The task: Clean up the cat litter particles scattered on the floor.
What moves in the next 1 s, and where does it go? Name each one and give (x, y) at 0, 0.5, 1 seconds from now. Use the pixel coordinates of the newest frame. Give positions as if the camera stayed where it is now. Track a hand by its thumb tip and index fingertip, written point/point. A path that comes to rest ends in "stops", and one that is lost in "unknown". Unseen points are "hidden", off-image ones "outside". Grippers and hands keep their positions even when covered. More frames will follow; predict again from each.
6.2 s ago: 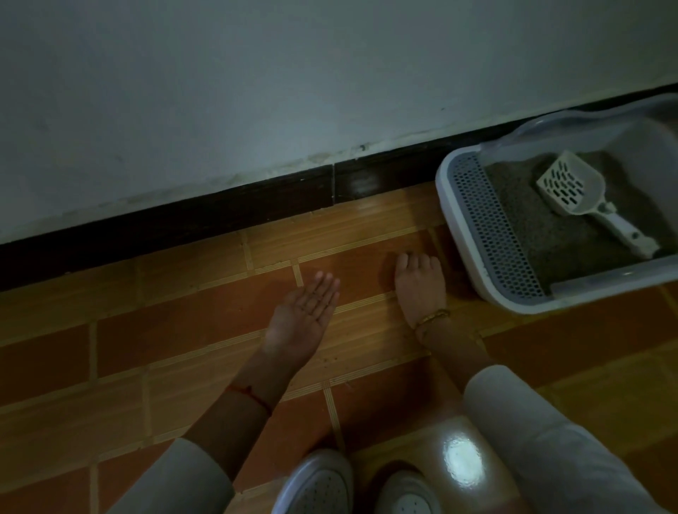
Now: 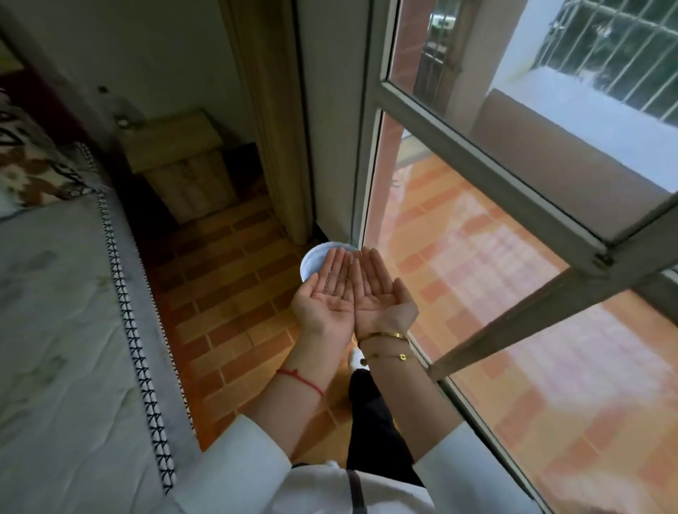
bunch of cat litter particles: (335, 281) (331, 200) hidden
left hand: (324, 275)/(347, 254) (322, 193)/(335, 181) (335, 207)/(333, 196)

